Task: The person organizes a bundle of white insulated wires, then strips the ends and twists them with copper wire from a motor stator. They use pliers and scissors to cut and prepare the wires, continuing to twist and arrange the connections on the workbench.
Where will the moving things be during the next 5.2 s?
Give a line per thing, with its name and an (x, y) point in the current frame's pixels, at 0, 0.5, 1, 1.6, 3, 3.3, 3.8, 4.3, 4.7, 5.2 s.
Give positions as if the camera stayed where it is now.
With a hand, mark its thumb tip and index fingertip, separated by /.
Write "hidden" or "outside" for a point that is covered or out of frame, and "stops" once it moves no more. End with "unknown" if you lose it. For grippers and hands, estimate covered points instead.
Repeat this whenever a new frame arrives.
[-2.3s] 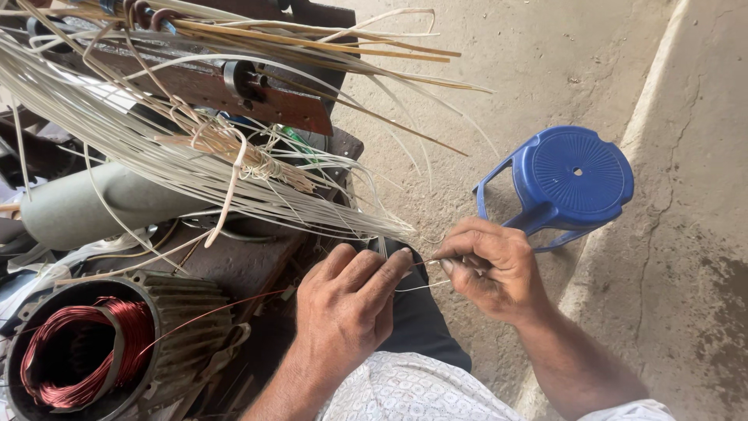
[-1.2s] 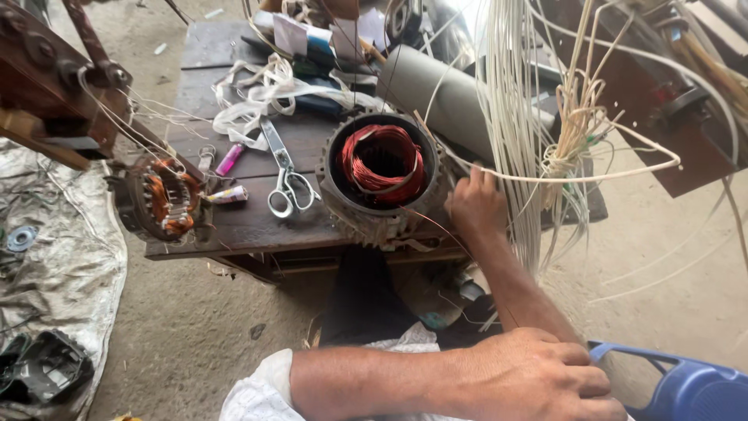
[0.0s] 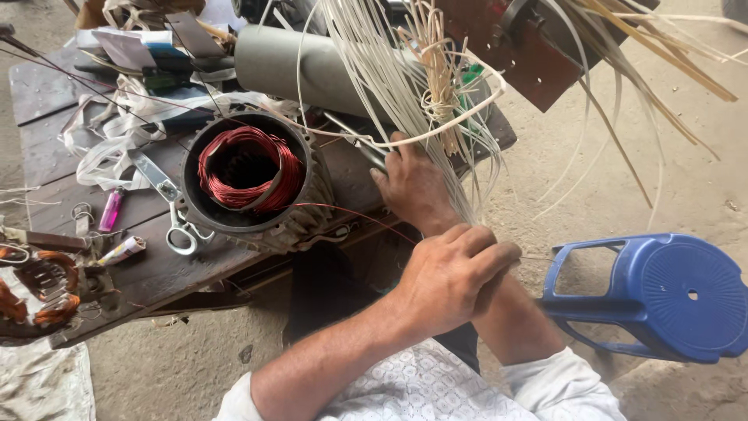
copper lead wire: (376, 222) (358, 226) (361, 231) (334, 259) (338, 256) (336, 259) (331, 252) (354, 259) (318, 254) (387, 335)
thin white insulation sleeve: hidden hidden (455, 317) (435, 306) (435, 280) (437, 284) (436, 300) (390, 275) (360, 302) (421, 382)
dark metal pliers: (374, 156) (483, 233) (498, 278) (464, 295) (461, 281) (460, 285) (460, 266) (330, 174) stops
left hand: (502, 271)/(511, 256) (482, 255)/(488, 236) (468, 250)/(469, 237) (427, 269)/(428, 261) (426, 267)/(433, 254) (425, 268)/(431, 256) (425, 281)/(426, 272) (478, 368)/(497, 347) (493, 408)/(498, 393) (394, 343)/(394, 332)
right hand: (370, 176)/(390, 171) (481, 278)/(464, 259) (484, 345)/(479, 337) (471, 346)/(463, 338) (466, 329)/(448, 307) (466, 332)/(456, 322) (461, 307)/(453, 303) (371, 233)/(357, 228) (331, 266)/(330, 275) (451, 381)/(454, 382)

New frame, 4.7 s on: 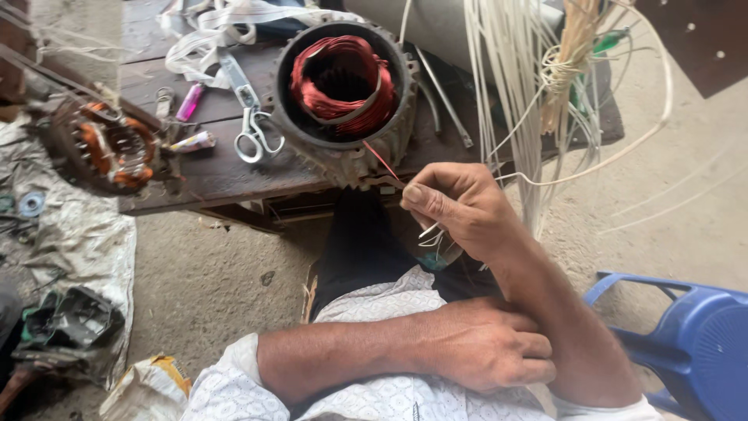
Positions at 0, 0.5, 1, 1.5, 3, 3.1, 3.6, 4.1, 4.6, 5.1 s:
copper lead wire: (397, 180) (439, 281) (428, 232) (441, 263) (442, 270) (440, 269) (436, 268) (437, 269) (437, 251) (425, 240)
thin white insulation sleeve: (430, 236) (463, 329) (537, 360) (582, 362) (583, 370) (582, 369) (581, 368) (581, 367) (567, 346) (532, 318)
left hand: (531, 379)/(543, 366) (450, 287)/(457, 274) (486, 325)/(511, 331) (522, 360)/(538, 363) (514, 358)/(528, 360) (515, 357)/(528, 360) (511, 356)/(527, 359) (512, 354)/(526, 358) (505, 334)/(524, 344) (471, 275)/(489, 288)
right hand: (413, 191)/(406, 203) (487, 345)/(488, 347) (584, 365)/(567, 353) (580, 395)/(596, 386) (559, 392)/(571, 391) (553, 390)/(565, 389) (567, 393)/(575, 393) (561, 391)/(571, 392) (533, 369)/(546, 360) (531, 335)/(548, 334)

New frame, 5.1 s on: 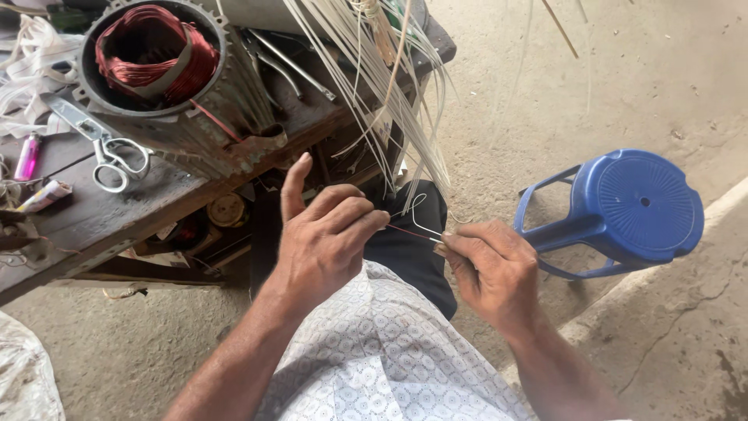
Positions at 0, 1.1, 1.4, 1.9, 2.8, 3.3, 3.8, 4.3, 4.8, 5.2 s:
copper lead wire: (310, 196) (319, 164) (322, 163) (307, 158) (311, 153) (314, 162) (315, 168) (327, 177) (307, 171) (302, 169)
thin white insulation sleeve: (432, 232) (394, 229) (392, 225) (381, 244) (390, 208) (446, 235) (431, 238) (421, 243) (416, 262) (432, 251)
left hand: (367, 215)/(385, 220) (328, 166)/(340, 164) (339, 163)/(345, 170) (326, 159)/(336, 162) (356, 177)/(368, 184) (352, 182)/(362, 188) (355, 187)/(363, 183) (373, 208)/(382, 209) (326, 171)/(336, 191) (308, 165)/(321, 182)
right hand: (438, 248)/(449, 239) (404, 210)/(409, 206) (391, 198)/(397, 198) (368, 192)/(372, 189) (409, 219)/(408, 204) (452, 245)/(453, 227) (424, 249)/(427, 232) (424, 251)/(428, 247) (421, 272)/(422, 265) (435, 258)/(443, 254)

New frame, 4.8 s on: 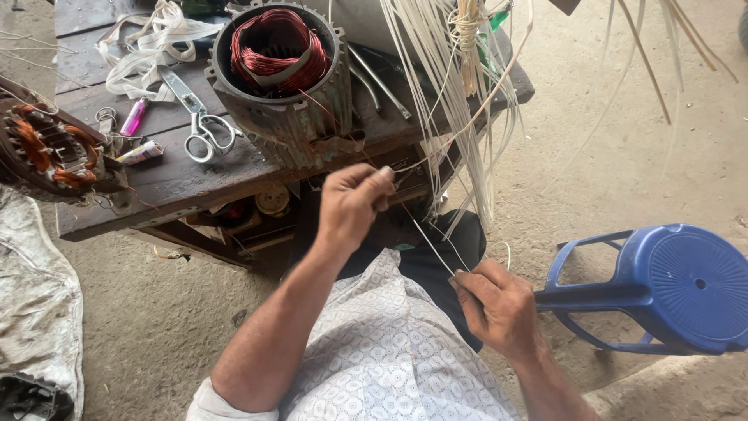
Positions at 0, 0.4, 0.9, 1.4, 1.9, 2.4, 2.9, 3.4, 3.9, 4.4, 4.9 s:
copper lead wire: (368, 164) (367, 161) (367, 158) (364, 161) (376, 160) (369, 162) (353, 156) (336, 140) (313, 114) (317, 109) (312, 103)
thin white insulation sleeve: (451, 271) (470, 265) (461, 254) (433, 228) (433, 223) (426, 225) (407, 196) (410, 181) (406, 167) (406, 160) (402, 156)
left hand: (387, 168)/(390, 189) (374, 158)/(381, 176) (383, 161)/(391, 170) (384, 168)/(391, 175) (413, 189)/(415, 187) (399, 180)/(404, 186) (392, 178)/(394, 183) (369, 171)/(390, 159) (370, 164)/(386, 151) (386, 157)/(397, 147) (374, 156)/(392, 147)
right hand: (454, 282)/(457, 276) (472, 271)/(480, 269) (462, 261)/(465, 259) (426, 231)/(429, 232) (431, 225)/(436, 227) (423, 229)/(429, 228) (401, 201)/(404, 198) (404, 187)/(406, 178) (401, 167)/(404, 161) (396, 161)/(398, 158) (393, 159)/(394, 155)

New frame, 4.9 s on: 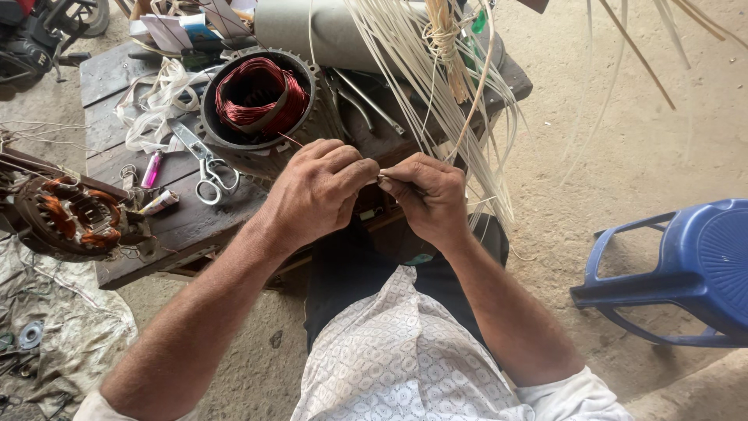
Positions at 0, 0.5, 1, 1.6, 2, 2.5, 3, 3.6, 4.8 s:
thin white insulation sleeve: (388, 177) (384, 172) (378, 174) (367, 167) (363, 166) (347, 160) (354, 162) (377, 226) (326, 281)
left hand: (361, 180)/(376, 170) (358, 176)/(359, 161) (357, 172)/(359, 165) (352, 169)/(353, 159) (317, 160)/(333, 156) (331, 161)/(335, 154) (330, 160)/(328, 147) (433, 299)/(441, 283) (324, 363)/(325, 341)
right hand: (380, 181)/(381, 177) (380, 172)/(382, 165) (376, 177)/(376, 168) (367, 170)/(367, 164) (363, 170)/(364, 163) (350, 166)/(347, 157) (350, 169)/(350, 151) (384, 251)/(379, 240) (212, 201)/(216, 178)

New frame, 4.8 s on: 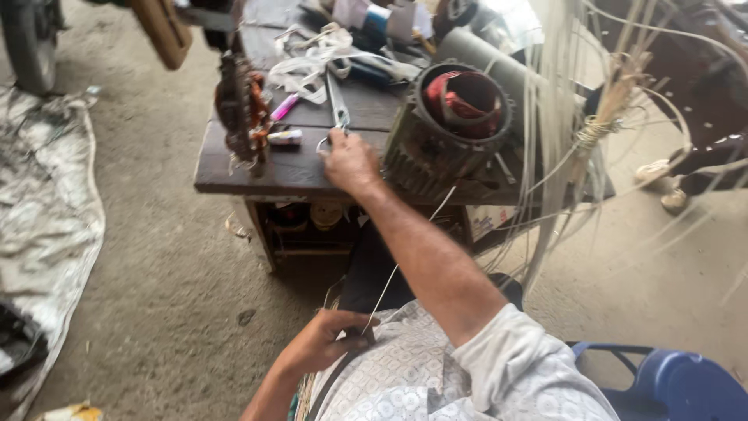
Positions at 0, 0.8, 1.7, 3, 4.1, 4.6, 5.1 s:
thin white insulation sleeve: (394, 271) (476, 301) (553, 274) (490, 254) (430, 229) (424, 225) (433, 221)
large silver scissors: (340, 120) (593, 238) (537, 386) (466, 332) (482, 329) stops
thicker white insulation sleeve: hidden hidden hidden hidden (598, 266) (594, 270) (585, 258)
left hand: (366, 344)/(373, 325) (424, 391)/(430, 381) (517, 360)/(506, 346) (450, 240)/(443, 234) (473, 153)/(498, 145) (471, 152)/(490, 144) (470, 155)/(492, 143)
right hand: (324, 155)/(335, 139) (546, 278)/(533, 256) outside/(522, 383) (489, 357)/(484, 349) (538, 196)/(544, 192) (510, 168)/(512, 163) (499, 160)/(500, 152)

